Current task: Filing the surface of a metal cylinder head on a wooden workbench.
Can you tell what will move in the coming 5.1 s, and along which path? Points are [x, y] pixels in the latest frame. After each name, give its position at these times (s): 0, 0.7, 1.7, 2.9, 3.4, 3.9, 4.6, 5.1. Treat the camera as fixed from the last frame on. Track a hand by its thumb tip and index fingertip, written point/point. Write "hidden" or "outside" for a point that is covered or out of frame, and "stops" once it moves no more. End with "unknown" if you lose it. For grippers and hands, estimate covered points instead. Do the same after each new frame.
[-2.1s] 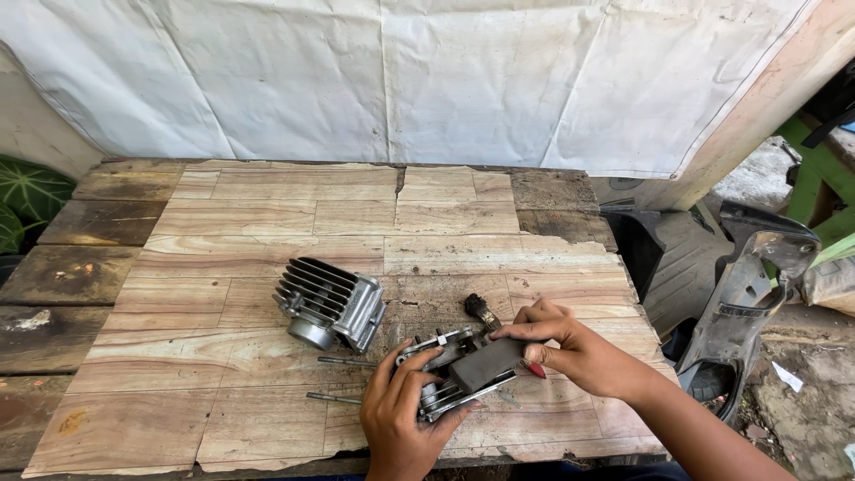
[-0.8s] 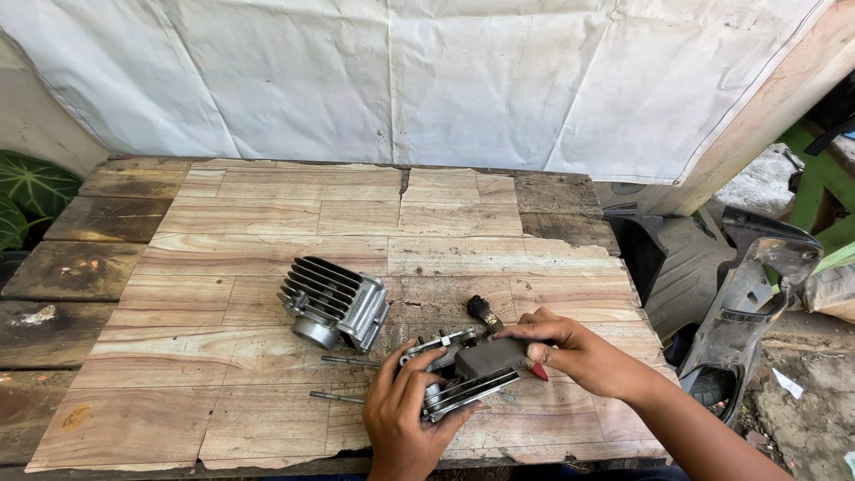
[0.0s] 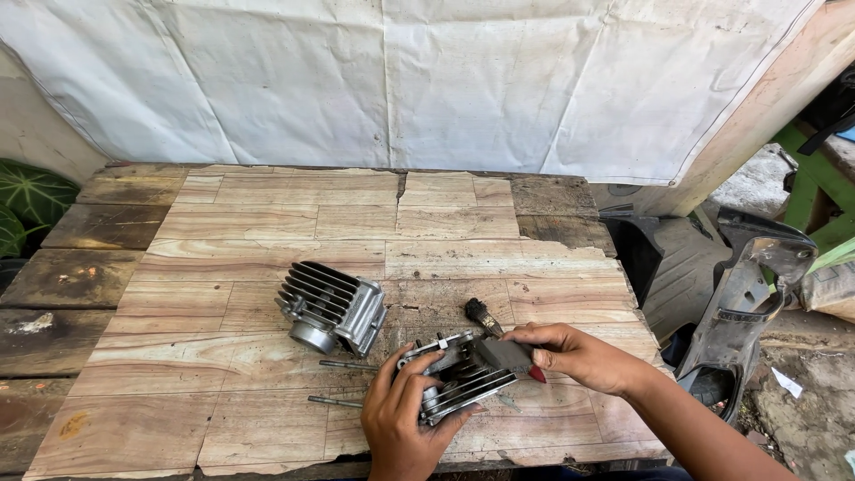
dark gray wire brush: [514, 357] [504, 359] [489, 368] [511, 431] [505, 412] [512, 411] [513, 413] [501, 369]
left hand: [475, 400]/[440, 388] [474, 402]/[439, 389] [478, 404]/[440, 377] [479, 400]/[439, 387] [475, 403]/[440, 389] [472, 402]/[440, 389] [474, 405]/[442, 369] [422, 344]/[423, 329]
right hand: [531, 361]/[500, 346] [520, 356]/[492, 344] [510, 371]/[485, 348] [526, 431]/[529, 408] [532, 419]/[535, 395] [533, 411]/[536, 386] [534, 402]/[521, 379] [522, 371]/[518, 352]

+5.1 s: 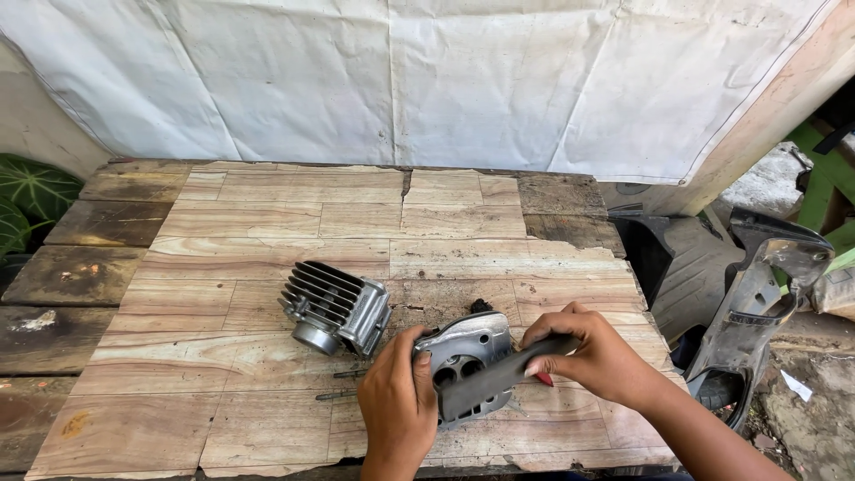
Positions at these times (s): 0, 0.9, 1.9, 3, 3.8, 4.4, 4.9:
dark gray wire brush: [505, 373] [485, 325] [520, 380] [554, 402] [503, 362] [503, 353] [505, 373]
left hand: [424, 347]/[426, 332] [419, 350]/[418, 328] [415, 344]/[417, 326] [423, 347]/[421, 333] [416, 336]/[417, 336] [438, 340]/[404, 314] [465, 340]/[437, 320]
right hand: [526, 376]/[523, 357] [507, 334]/[511, 321] [545, 379]/[541, 370] [557, 472]/[565, 434] [514, 432]/[522, 387] [516, 429]/[524, 371] [517, 447]/[527, 402]

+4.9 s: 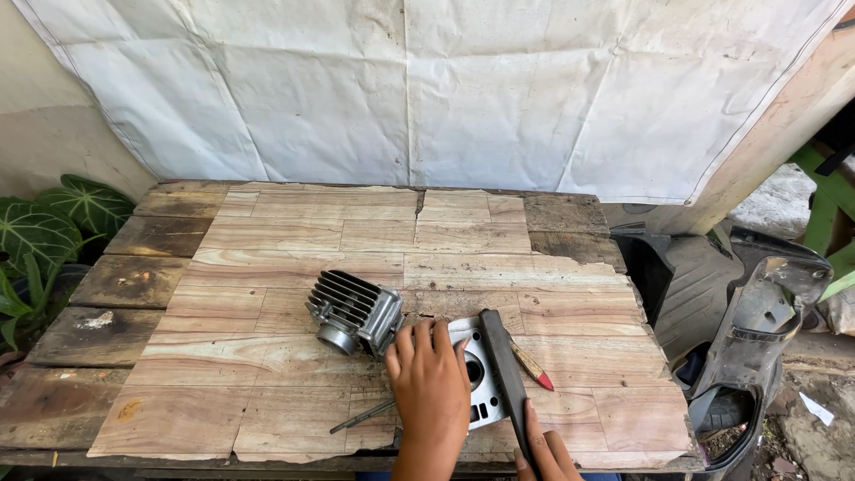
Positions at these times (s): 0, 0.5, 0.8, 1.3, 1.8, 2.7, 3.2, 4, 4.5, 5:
silver cylinder head with long studs: [474, 374] [471, 361] [467, 361] [471, 375] [471, 380] [471, 363] [468, 378] [469, 381] [458, 378] [461, 386]
dark gray wire brush: [510, 379] [495, 338] [501, 363] [500, 372] [481, 320] [447, 323] [504, 371] [499, 368] [495, 390] [486, 411]
left hand: [468, 345]/[444, 326] [459, 334]/[447, 307] [450, 333]/[441, 310] [454, 348]/[445, 320] [453, 357]/[450, 328] [435, 367]/[437, 350] [445, 361]/[445, 350] [449, 361]/[443, 333] [435, 373]/[428, 333] [424, 369]/[420, 339]
right hand: [520, 451]/[531, 407] [508, 407]/[514, 359] [522, 424]/[524, 383] [516, 428]/[523, 394] [492, 383]/[500, 340] [469, 383]/[469, 336] [520, 420]/[527, 393] [516, 430]/[518, 393] [510, 453]/[517, 416] [522, 462]/[511, 437]

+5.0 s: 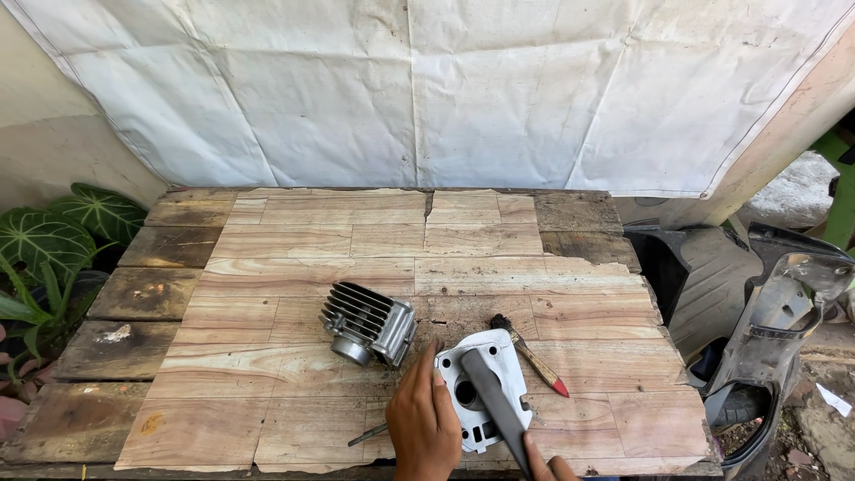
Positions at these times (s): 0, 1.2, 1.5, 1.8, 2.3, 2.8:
dark gray wire brush: [500, 410] [480, 411] [464, 394] [446, 416] [457, 410] [496, 415]
left hand: [437, 377]/[432, 345] [415, 389]/[435, 343] [390, 394]/[434, 344] [363, 397]/[403, 332] [349, 395]/[400, 334] [448, 374]/[437, 351]
right hand: [537, 460]/[525, 436] [514, 460]/[506, 439] [489, 462]/[488, 421] [492, 467]/[472, 434] [501, 461]/[483, 433] [515, 457]/[523, 424]

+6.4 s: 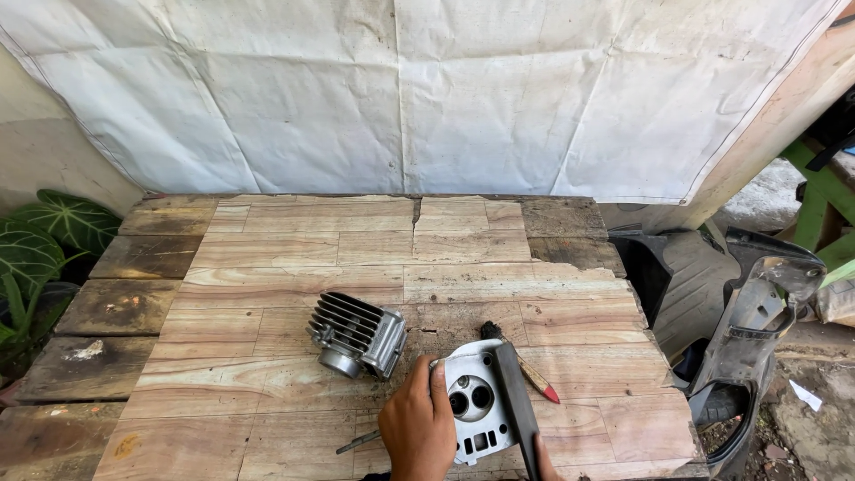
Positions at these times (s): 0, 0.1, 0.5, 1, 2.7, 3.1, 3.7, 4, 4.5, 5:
dark gray wire brush: hidden [518, 393] [492, 386] [481, 393] [510, 366] [511, 374] [466, 344] [500, 347] [509, 378] [510, 392]

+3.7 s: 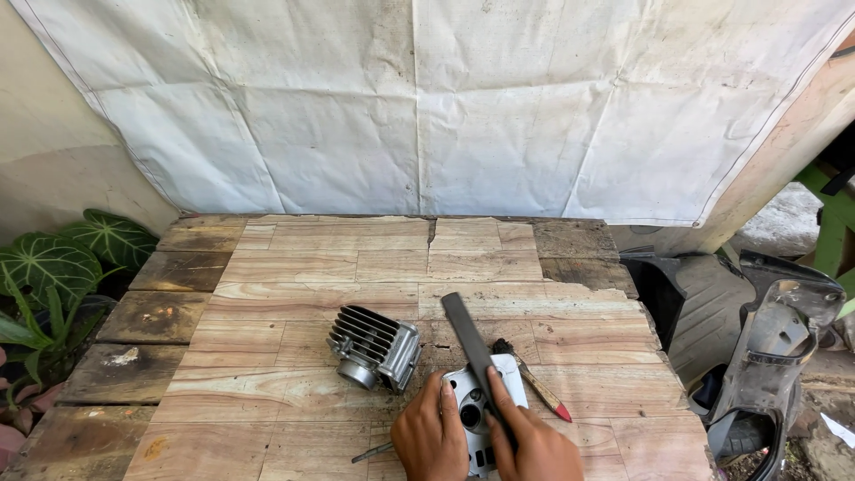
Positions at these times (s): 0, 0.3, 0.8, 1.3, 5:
dark gray wire brush: [478, 358] [512, 362] [521, 395] [522, 409] [519, 385]
right hand: [494, 419]/[494, 369] [523, 428]/[526, 381] [530, 454]/[540, 417] [530, 452]/[538, 412] [527, 438]/[532, 396]

